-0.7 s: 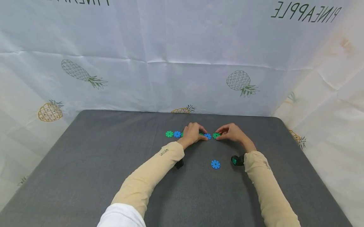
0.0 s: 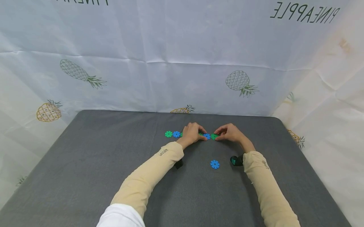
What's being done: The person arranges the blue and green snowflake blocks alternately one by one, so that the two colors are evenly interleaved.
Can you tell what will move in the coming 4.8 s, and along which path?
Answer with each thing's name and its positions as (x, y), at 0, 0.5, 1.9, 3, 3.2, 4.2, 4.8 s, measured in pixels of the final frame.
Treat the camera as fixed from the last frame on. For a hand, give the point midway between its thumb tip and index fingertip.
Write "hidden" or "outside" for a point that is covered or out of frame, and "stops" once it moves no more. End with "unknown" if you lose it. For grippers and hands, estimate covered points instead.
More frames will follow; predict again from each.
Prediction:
left hand: (208, 136) (208, 137) (210, 136) (215, 138) stops
right hand: (216, 138) (216, 138) (218, 136) (223, 160) (223, 161) (218, 166) (216, 165)

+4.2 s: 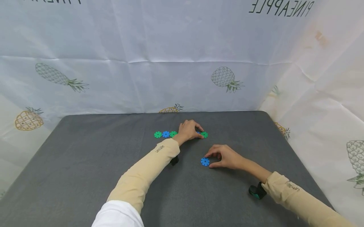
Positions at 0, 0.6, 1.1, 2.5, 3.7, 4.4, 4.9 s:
blue snowflake block: (205, 162) (205, 162) (205, 162) (214, 149) (215, 136) (213, 134) (211, 134)
right hand: (207, 164) (205, 163) (205, 164) (215, 151) (216, 137) (214, 136) (213, 135)

